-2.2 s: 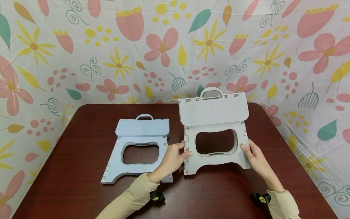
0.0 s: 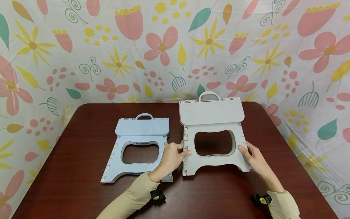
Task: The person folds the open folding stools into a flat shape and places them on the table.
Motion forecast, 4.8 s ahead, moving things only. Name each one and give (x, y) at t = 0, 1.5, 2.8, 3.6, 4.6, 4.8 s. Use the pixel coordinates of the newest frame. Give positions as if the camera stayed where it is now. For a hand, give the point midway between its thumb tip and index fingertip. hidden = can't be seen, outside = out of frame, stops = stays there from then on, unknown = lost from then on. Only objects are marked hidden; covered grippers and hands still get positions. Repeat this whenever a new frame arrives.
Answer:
left hand: (194, 147) (194, 148) (191, 154) stops

